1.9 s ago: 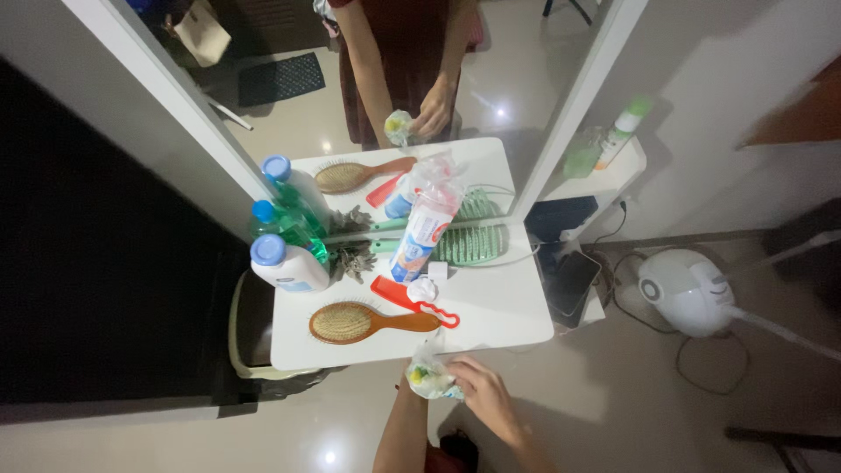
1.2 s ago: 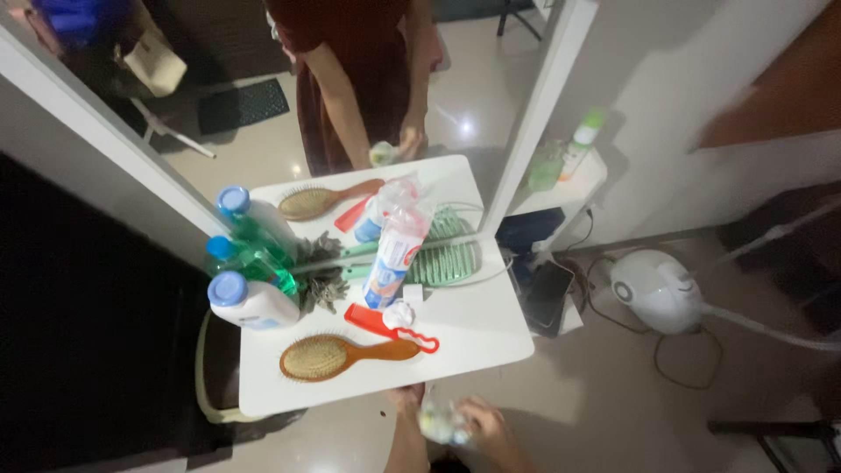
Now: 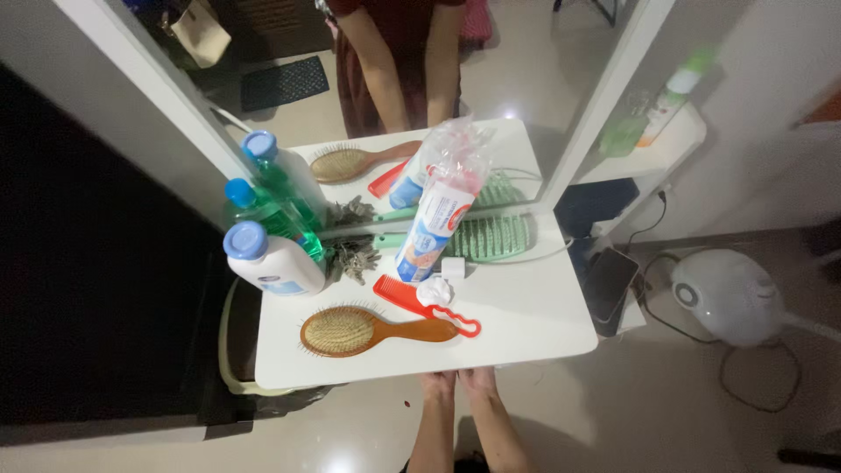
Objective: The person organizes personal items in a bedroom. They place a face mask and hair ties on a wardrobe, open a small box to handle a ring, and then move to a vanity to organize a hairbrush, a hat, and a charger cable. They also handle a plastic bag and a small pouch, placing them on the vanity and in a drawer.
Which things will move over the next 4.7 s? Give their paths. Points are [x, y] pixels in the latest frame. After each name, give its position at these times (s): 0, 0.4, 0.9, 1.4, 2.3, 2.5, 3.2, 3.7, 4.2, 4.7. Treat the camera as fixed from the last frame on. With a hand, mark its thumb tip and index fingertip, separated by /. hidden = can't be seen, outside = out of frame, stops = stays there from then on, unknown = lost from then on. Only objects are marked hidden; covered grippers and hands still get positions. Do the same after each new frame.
small clear plastic pouch: hidden hidden [497, 414] outside [536, 379] [546, 381] hidden hidden hidden hidden
white vanity drawer: hidden hidden [428, 386] [423, 416] [418, 420] [421, 422] [430, 398] hidden hidden hidden
plastic sleeve of cotton pads: [438, 223] [438, 223] [438, 223] [438, 223] [438, 223] [438, 223] [438, 223] [438, 223] [438, 223] [462, 314]
left hand: [427, 328]/[432, 317] [406, 339]/[411, 327] [397, 399]/[401, 386] [395, 425]/[403, 420] [383, 428]/[401, 406] [384, 420]/[402, 399] [400, 403]/[411, 387] [386, 347]/[402, 331] [510, 393]/[520, 398] [553, 307]/[544, 285]
right hand: [482, 323]/[468, 314] [486, 325]/[469, 314] [482, 392]/[479, 380] [483, 469]/[477, 461] [523, 392]/[527, 377] [531, 429]/[520, 411] [503, 423]/[494, 397] [473, 391]/[485, 341] [526, 373]/[542, 370] [564, 304]/[568, 295]

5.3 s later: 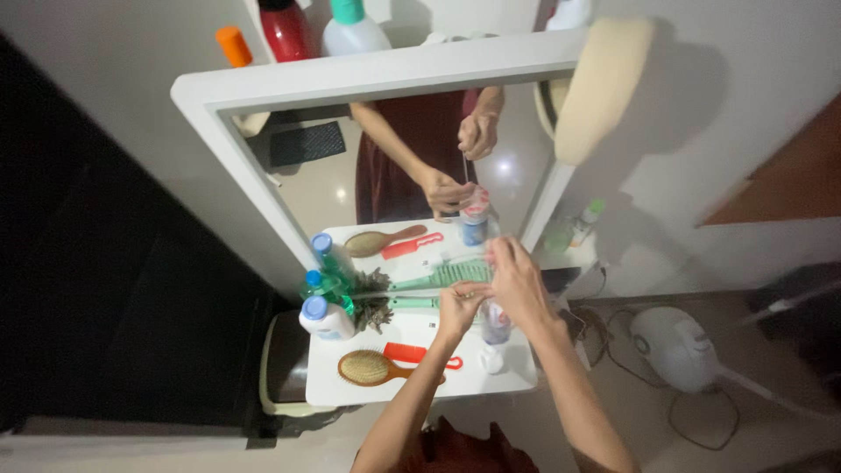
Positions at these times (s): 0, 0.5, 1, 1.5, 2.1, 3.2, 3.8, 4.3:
plastic sleeve of cotton pads: [494, 317] [495, 276] [500, 78] outside outside hidden hidden hidden
left hand: [483, 295]/[489, 288] [478, 259]/[482, 256] [464, 48]/[463, 37] [418, 24]/outside [459, 12]/[455, 18] [455, 62]/[455, 49] [419, 317]/[421, 315] [437, 333]/[432, 323]
right hand: [492, 265]/[490, 251] [473, 243]/[487, 218] [473, 95]/outside outside outside [510, 32]/[510, 22] [435, 307]/[429, 302] [450, 324]/[441, 305]

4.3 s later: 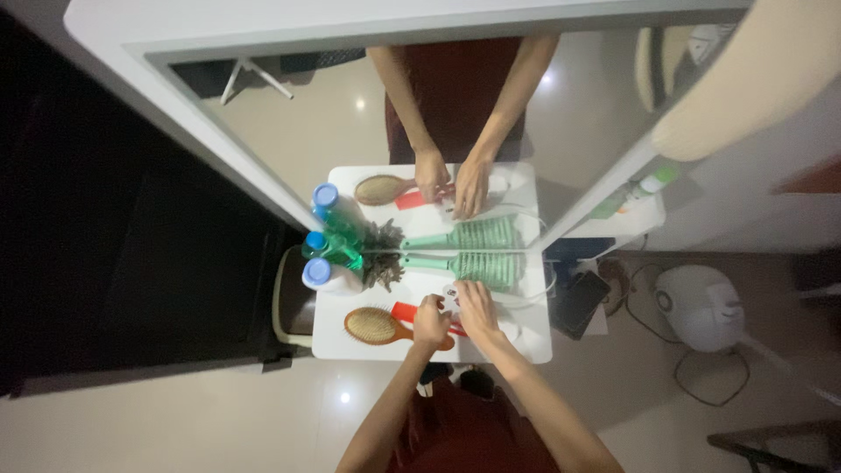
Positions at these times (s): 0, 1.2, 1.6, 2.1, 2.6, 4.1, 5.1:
white charger with cable: [452, 301] outside [630, 373] [634, 436] [630, 395] [587, 354] [579, 320]
left hand: [448, 311]/[444, 300] [735, 318]/[731, 332] [724, 341]/[722, 339] [559, 267]/[560, 265] [577, 361]/[578, 353] [560, 317]/[559, 315] [542, 279]/[547, 272]
right hand: [463, 306]/[456, 285] outside [664, 366]/[655, 321] [687, 421]/[625, 360] [601, 342]/[559, 297] [601, 331]/[538, 326] [577, 280]/[527, 283]

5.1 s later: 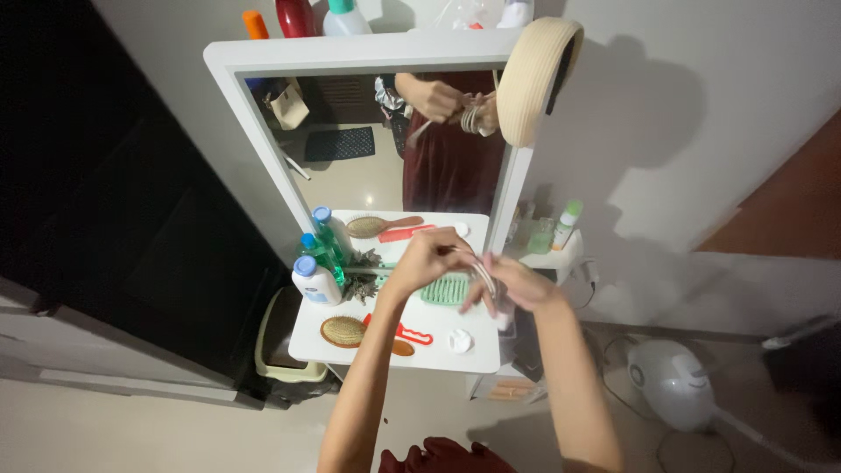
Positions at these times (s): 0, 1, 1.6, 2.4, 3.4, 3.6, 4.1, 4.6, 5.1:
white charger with cable: [491, 286] [479, 283] [458, 262] [458, 262] [452, 261] [457, 264] [458, 253] [462, 258] [473, 252]
left hand: [466, 258]/[469, 253] [467, 274]/[480, 264] [449, 256]/[450, 246] [454, 265]/[454, 261] [453, 258]/[450, 258] [453, 266]/[454, 267] [444, 270]/[428, 251] [409, 272]/[411, 268] [471, 266]/[474, 261]
right hand: [487, 255]/[458, 265] [496, 243]/[494, 284] [467, 260]/[464, 264] [471, 258]/[471, 249] [468, 258]/[467, 248] [469, 255]/[471, 250] [468, 247]/[470, 241] [474, 246]/[480, 245] [492, 240]/[490, 245]

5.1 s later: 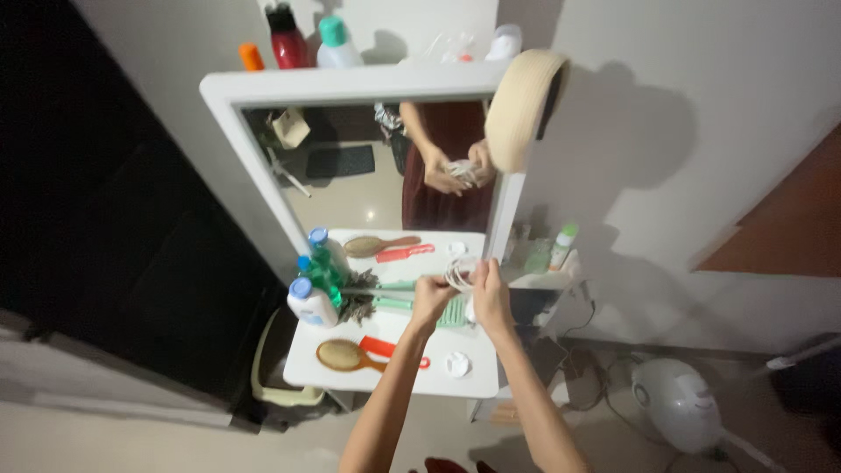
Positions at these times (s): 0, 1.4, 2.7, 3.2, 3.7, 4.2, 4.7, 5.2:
white charger with cable: [463, 275] [561, 305] [546, 307] [540, 308] [550, 295] [550, 295] [555, 296] [558, 297]
left hand: [461, 289]/[464, 283] [561, 309]/[566, 315] [539, 303]/[539, 305] [535, 308]/[536, 311] [526, 293]/[523, 299] [530, 290]/[524, 295] [531, 291]/[526, 294] [526, 302]/[516, 304]
right hand: [480, 263]/[479, 267] [576, 298]/[574, 304] [558, 317]/[563, 313] [555, 318]/[550, 317] [556, 290]/[556, 292] [546, 296]/[560, 299] stops

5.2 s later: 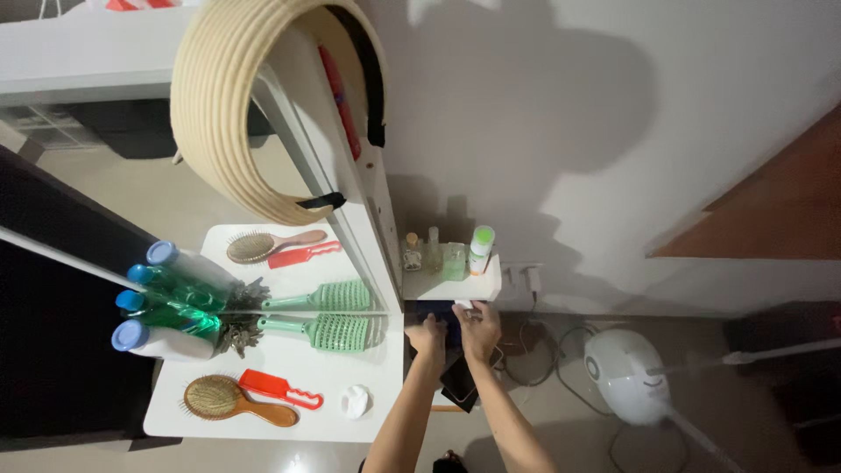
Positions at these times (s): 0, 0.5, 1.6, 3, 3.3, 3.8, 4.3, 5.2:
crumpled white cotton pad: [353, 401] [353, 401] [350, 398] [87, 403] hidden hidden hidden hidden
wooden hairbrush: [227, 399] [227, 399] [227, 399] [227, 399] [227, 399] [227, 399] [202, 371] [235, 372]
red plastic comb: [279, 388] [279, 388] [279, 388] [279, 388] [279, 388] [279, 388] [264, 356] [345, 347]
brown swing lid of the trash bin: hidden hidden [147, 371] [143, 356] [156, 327] [166, 344] stops
left hand: [432, 308]/[424, 307] [439, 300]/[455, 296] [296, 384]/[300, 387] [106, 410]/[103, 400] [109, 416]/[111, 406] [180, 403]/[190, 404] [267, 362]/[233, 385] [257, 395]/[250, 385]
right hand: [457, 306]/[474, 302] [452, 302]/[471, 298] [355, 396]/[358, 373] [130, 390]/[127, 383] [149, 385]/[164, 376] [172, 390]/[167, 391] [290, 367]/[296, 349] [354, 345]/[361, 344]

